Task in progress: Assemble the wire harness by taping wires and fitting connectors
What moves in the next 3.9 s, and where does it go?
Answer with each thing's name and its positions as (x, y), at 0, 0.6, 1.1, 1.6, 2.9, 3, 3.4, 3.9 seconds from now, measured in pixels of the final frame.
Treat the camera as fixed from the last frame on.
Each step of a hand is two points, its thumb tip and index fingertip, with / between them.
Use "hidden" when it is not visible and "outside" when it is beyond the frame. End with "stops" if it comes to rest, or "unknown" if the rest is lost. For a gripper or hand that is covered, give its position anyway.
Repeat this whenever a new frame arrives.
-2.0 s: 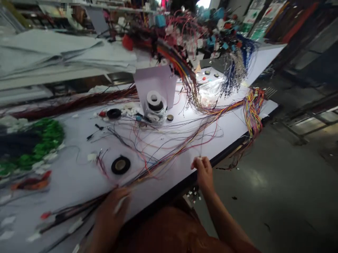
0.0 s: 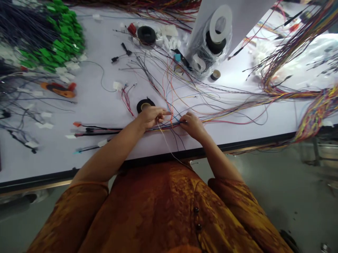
multicolored wire harness: (158, 127) (155, 128) (151, 129) (148, 130) stops
white connector with thin wires: (158, 122) (157, 119) (92, 130) (92, 140) (69, 142) (70, 143) (70, 143) (73, 145)
left hand: (166, 115)/(168, 112) (161, 105)/(163, 107) (80, 98)/(76, 101) (98, 122)/(98, 129) (68, 137)/(72, 139) (69, 137)/(73, 140) (66, 136)/(75, 143) (62, 144)/(73, 146)
right hand: (181, 124)/(179, 123) (181, 123)/(177, 120) (180, 123)/(178, 118) (113, 76)/(114, 74) (74, 142)/(79, 143) (73, 142)/(79, 143) (69, 142)/(79, 144) (68, 145)/(84, 145)

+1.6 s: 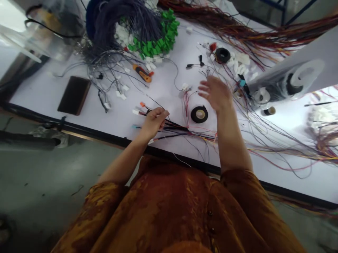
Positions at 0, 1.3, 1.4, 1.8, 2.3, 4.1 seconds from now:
white connector with thin wires: (158, 124) (142, 118) (142, 118) (143, 118) (146, 121) hidden
left hand: (170, 112)/(166, 117) (140, 113)/(142, 116) (140, 113)/(143, 117) (142, 112)/(144, 120) (143, 118)/(143, 121) (211, 122)/(216, 118)
right hand: (199, 82)/(197, 80) (149, 119)/(150, 122) (148, 120)/(149, 122) (147, 118)/(150, 123) (146, 120)/(150, 125) (257, 139)/(252, 137)

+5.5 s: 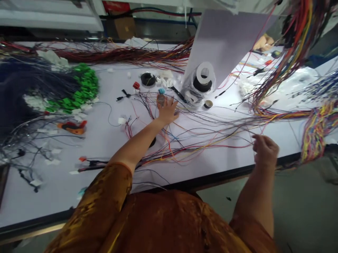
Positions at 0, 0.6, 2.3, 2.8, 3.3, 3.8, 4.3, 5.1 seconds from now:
thin pink wire: (262, 132) (216, 149) (123, 142) (121, 155) (90, 174) (71, 189) (81, 170) (76, 188)
cardboard tape core: (161, 100) (161, 100) (161, 100) (161, 100) (165, 83) (100, 89) stops
left hand: (178, 115)/(177, 102) (220, 156)/(217, 157) (44, 153)/(56, 167) (83, 188)/(85, 199) (81, 187)/(93, 193) (79, 189)/(90, 198) (59, 199)/(64, 195) (70, 204)/(71, 199)
right hand: (258, 136)/(258, 141) (203, 164)/(202, 169) (217, 124)/(218, 132) (181, 107)/(178, 108) (151, 74)/(156, 86) (95, 96)/(92, 95) (77, 181)/(78, 181) (75, 192)/(79, 192)

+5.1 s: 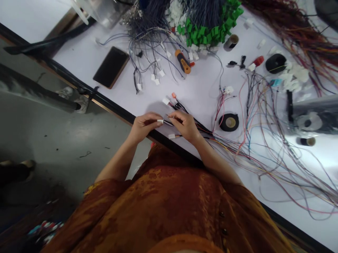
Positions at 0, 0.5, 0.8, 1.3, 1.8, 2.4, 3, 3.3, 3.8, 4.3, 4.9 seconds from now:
black tape roll: (229, 122) (229, 122) (229, 122) (229, 122) (229, 122) (229, 122) (229, 122) (229, 121) (197, 111) (182, 121) (189, 121)
multicolored wire harness: (220, 139) (220, 139) (220, 139) (220, 139) (220, 139) (220, 139) (218, 138) (216, 139) (212, 135) (221, 142) (214, 140)
white connector with thin wires: (160, 122) (164, 115) (165, 115) (169, 118) (166, 120) (165, 114) (160, 109) (162, 109) (162, 106) (164, 103) (166, 104)
left hand: (162, 124)/(162, 120) (164, 113)/(163, 112) (165, 112)/(164, 113) (168, 116)/(166, 114) (166, 120)/(165, 117) (172, 116)/(173, 115) (158, 103)/(164, 106) (163, 104)/(165, 108) (164, 105)/(165, 107) (166, 102)/(167, 105) (169, 103)/(167, 105)
right hand: (169, 119)/(167, 120) (174, 117)/(174, 122) (174, 119)/(176, 125) (173, 119)/(174, 124) (171, 122)/(171, 127) (171, 120)/(170, 124) (206, 131)/(203, 133) (232, 124)/(237, 126) (205, 103)/(202, 98) (181, 117)/(177, 112) (185, 125)/(186, 115)

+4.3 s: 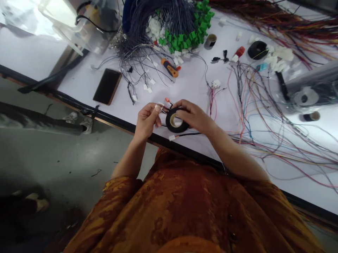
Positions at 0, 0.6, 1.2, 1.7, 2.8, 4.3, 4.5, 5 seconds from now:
black tape roll: (177, 120) (185, 119) (190, 113) (187, 111) (195, 112) (190, 149) (187, 148) (187, 138)
white connector with thin wires: (158, 108) (160, 107) (165, 115) (170, 119) (183, 133) (159, 156) (156, 154) (161, 132)
left hand: (160, 106)/(162, 109) (163, 106)/(162, 108) (170, 115)/(170, 109) (184, 119)/(183, 121) (195, 131)/(193, 129) (189, 153)/(189, 152) (186, 151)/(187, 151) (188, 136)/(189, 138)
right hand: (176, 117)/(172, 113) (182, 124)/(181, 115) (195, 113)/(194, 108) (189, 122)/(191, 111) (201, 114)/(199, 113) (191, 134)/(189, 136) (182, 129)/(181, 131) (185, 115)/(184, 116)

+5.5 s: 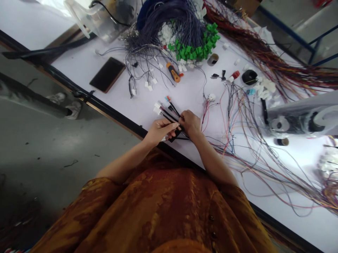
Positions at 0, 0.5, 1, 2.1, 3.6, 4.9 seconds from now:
black tape roll: (175, 134) (180, 124) (179, 127) (178, 126) (192, 122) (204, 123)
multicolored wire harness: (208, 142) (220, 148) (222, 148) (220, 149) (214, 138) (227, 148)
white connector with thin wires: (157, 110) (157, 105) (156, 106) (156, 105) (165, 99) (165, 124)
left hand: (179, 123)/(178, 128) (187, 112)/(184, 118) (188, 117)/(185, 119) (188, 114)/(184, 119) (190, 108)/(185, 111) (200, 127)/(195, 128)
right hand: (182, 118)/(180, 118) (188, 121)/(190, 125) (183, 109)/(184, 112) (186, 100)/(185, 107) (191, 140)/(189, 131) (207, 121)/(205, 117)

